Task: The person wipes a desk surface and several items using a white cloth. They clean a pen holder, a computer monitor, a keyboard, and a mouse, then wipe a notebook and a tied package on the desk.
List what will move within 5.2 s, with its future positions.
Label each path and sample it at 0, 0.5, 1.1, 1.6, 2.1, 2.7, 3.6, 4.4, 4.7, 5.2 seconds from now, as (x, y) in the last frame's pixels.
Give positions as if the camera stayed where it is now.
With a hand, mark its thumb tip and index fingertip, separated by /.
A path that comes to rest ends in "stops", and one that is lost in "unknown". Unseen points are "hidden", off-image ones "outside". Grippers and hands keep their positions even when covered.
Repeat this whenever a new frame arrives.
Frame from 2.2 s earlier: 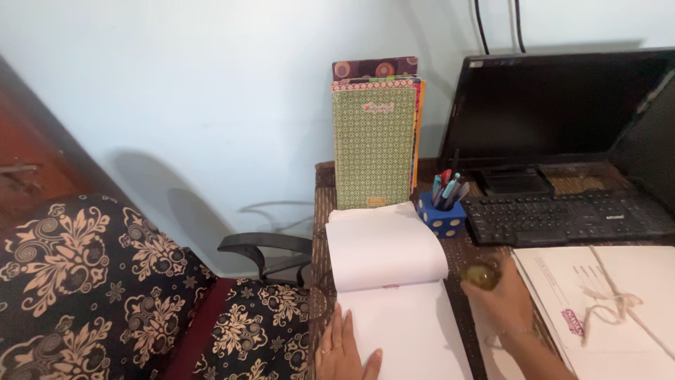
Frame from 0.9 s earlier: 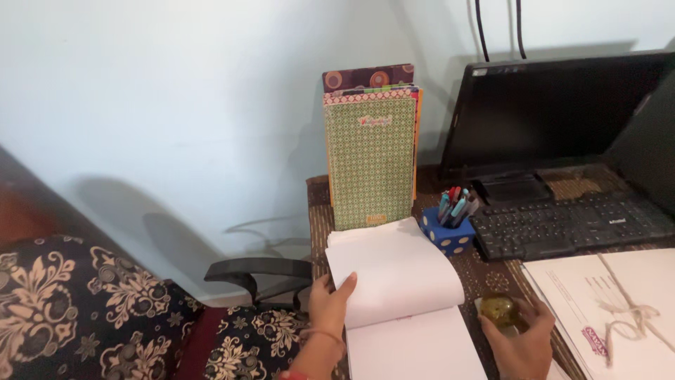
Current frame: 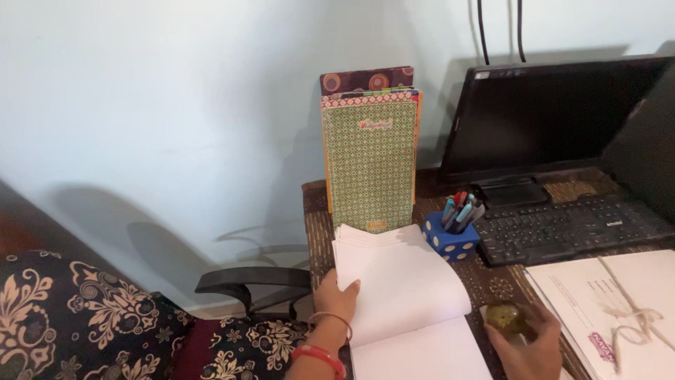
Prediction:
round olive-green glass paperweight: (507, 320) (424, 251) (391, 249) stops
white cloth: outside outside outside outside (513, 337) (517, 346) (507, 330) (510, 337) (499, 346) outside
left hand: (358, 282)/(345, 275) (358, 278)/(349, 273) (355, 276)/(347, 273) (352, 275)/(345, 273) (328, 300)/(324, 297) outside outside outside outside/(443, 374) outside
right hand: (489, 327)/(539, 307) (416, 275)/(427, 237) (390, 267)/(390, 237) (422, 250)/(418, 223) (517, 361)/(507, 325) outside/(475, 354) outside/(495, 344) (509, 366)/(486, 332) (505, 309)/(495, 281) (534, 358)/(516, 333)

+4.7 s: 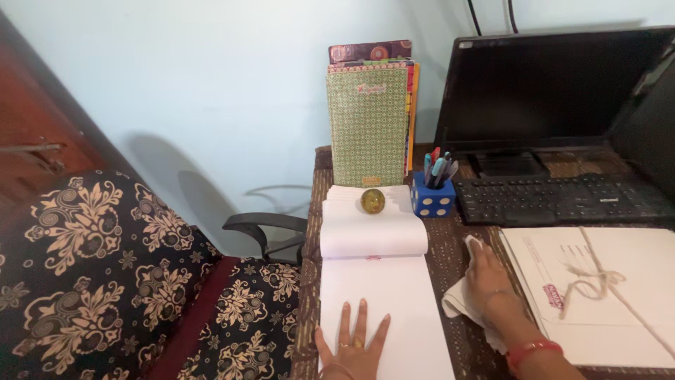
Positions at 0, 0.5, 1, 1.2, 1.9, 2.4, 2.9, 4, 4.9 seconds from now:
white cloth: (462, 296) (511, 319) (479, 250) (474, 285) (492, 321) (360, 269) (387, 299) outside (599, 259)
white paper bundle tied with string: (601, 289) (601, 289) (601, 289) (601, 289) (601, 289) (601, 289) (601, 289) (579, 294) (540, 289)
left hand: (381, 363)/(393, 298) (392, 371)/(391, 314) (395, 379)/(389, 314) outside/(391, 312) outside/(387, 310) (399, 376)/(359, 302) (381, 340)/(363, 297) (511, 296)/(494, 299) (497, 316)/(465, 262)
right hand: (471, 263)/(468, 240) (470, 292)/(466, 276) (470, 277)/(448, 243) (490, 320)/(457, 293) (495, 308)/(477, 296) (359, 304)/(346, 280) (391, 346)/(377, 312) outside (592, 285)/(585, 254)

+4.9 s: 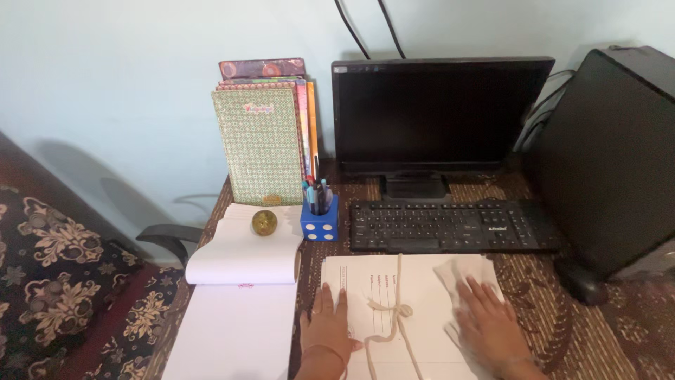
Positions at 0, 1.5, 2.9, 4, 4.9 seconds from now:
white cloth: (466, 290) (488, 310) (439, 318) (439, 318) (425, 290)
white paper bundle tied with string: (406, 320) (407, 326) (396, 295) stops
black computer mouse: (581, 282) (581, 282) (581, 282) (533, 273) (522, 277)
left hand: (361, 347)/(340, 289) (361, 352)/(343, 290) (392, 342)/(358, 302) (383, 344)/(355, 302) (316, 247)/(297, 225)
right hand: (461, 315)/(461, 283) (481, 340)/(485, 312) (519, 293)/(525, 281) (480, 298)/(502, 273) (422, 307)/(429, 279)

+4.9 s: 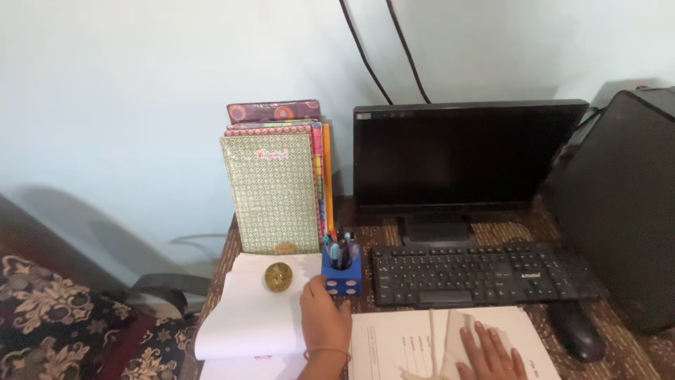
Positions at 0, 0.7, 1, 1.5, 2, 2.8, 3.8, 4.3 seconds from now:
white cloth: (464, 343) (484, 343) (480, 342) (454, 335) (362, 320) (361, 319) (555, 371) outside
blue dice pen holder with pens: (342, 273) (348, 277) (352, 280) (351, 285) (350, 287) (349, 282) (494, 345) outside
left hand: (347, 302)/(326, 278) (357, 299)/(332, 249) (359, 304)/(335, 253) (352, 305)/(330, 252) (348, 305)/(327, 251) (347, 304)/(330, 252) (535, 357)/(427, 270) unknown
right hand: (459, 360)/(466, 328) (480, 368)/(486, 336) (486, 361)/(488, 329) (475, 336)/(468, 317) (389, 313)/(367, 274) (396, 334)/(364, 284) (544, 245)/(498, 238) outside/(644, 222)

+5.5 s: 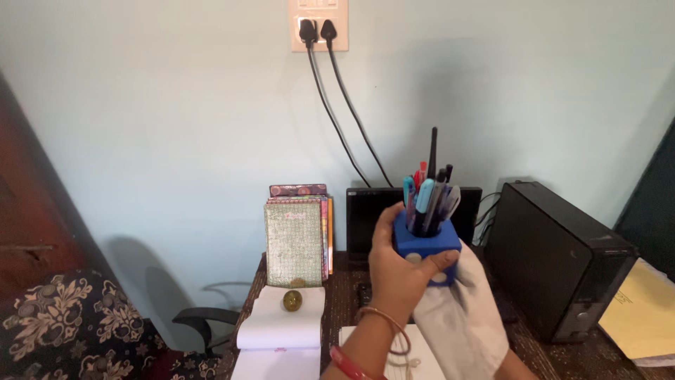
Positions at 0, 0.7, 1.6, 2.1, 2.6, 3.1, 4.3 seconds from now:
white cloth: (466, 317) (466, 256) (437, 255) (454, 267) (426, 225) (419, 242) (428, 202)
blue dice pen holder with pens: (426, 249) (416, 246) (402, 227) (420, 235) (389, 224) (387, 236) (394, 230)
left hand: (458, 252)/(407, 203) (441, 248)/(392, 211) (415, 217)/(378, 198) (439, 236)/(397, 195) (419, 236)/(369, 200) (419, 248)/(369, 208) (426, 219)/(378, 201)
right hand: (459, 264)/(445, 252) (447, 224)/(442, 211) (436, 222)/(427, 217) (447, 195)/(433, 182) (438, 242)/(421, 219) (440, 269)/(410, 239) (444, 221)/(430, 191)

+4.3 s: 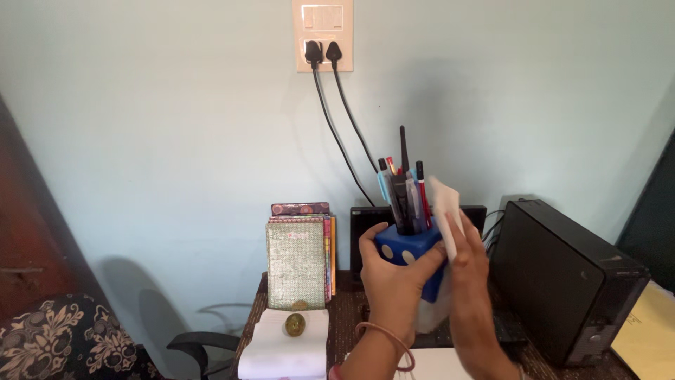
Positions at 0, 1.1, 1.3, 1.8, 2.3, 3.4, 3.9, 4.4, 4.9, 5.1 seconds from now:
white cloth: (446, 227) (468, 334) (454, 332) (490, 308) (472, 249) (408, 236) (415, 236) (412, 320) (432, 370) outside
blue dice pen holder with pens: (410, 256) (430, 280) (429, 277) (441, 249) (410, 266) (388, 255) (383, 244) (360, 281) (347, 323) (349, 328)
left hand: (446, 246)/(391, 225) (457, 280)/(402, 233) (462, 271)/(398, 233) (480, 275)/(401, 217) (445, 265)/(374, 224) (432, 259)/(365, 214) (411, 243)/(358, 214) (375, 295)/(345, 257) (355, 336)/(337, 302) (354, 341)/(338, 306)
right hand: (465, 249)/(447, 215) (462, 229)/(418, 228) (464, 234)/(426, 229) (466, 257)/(451, 259) (485, 236)/(484, 224) (405, 279)/(396, 243) (416, 253)/(419, 219) (410, 286)/(394, 290) (442, 343)/(445, 342) (461, 358)/(465, 351)

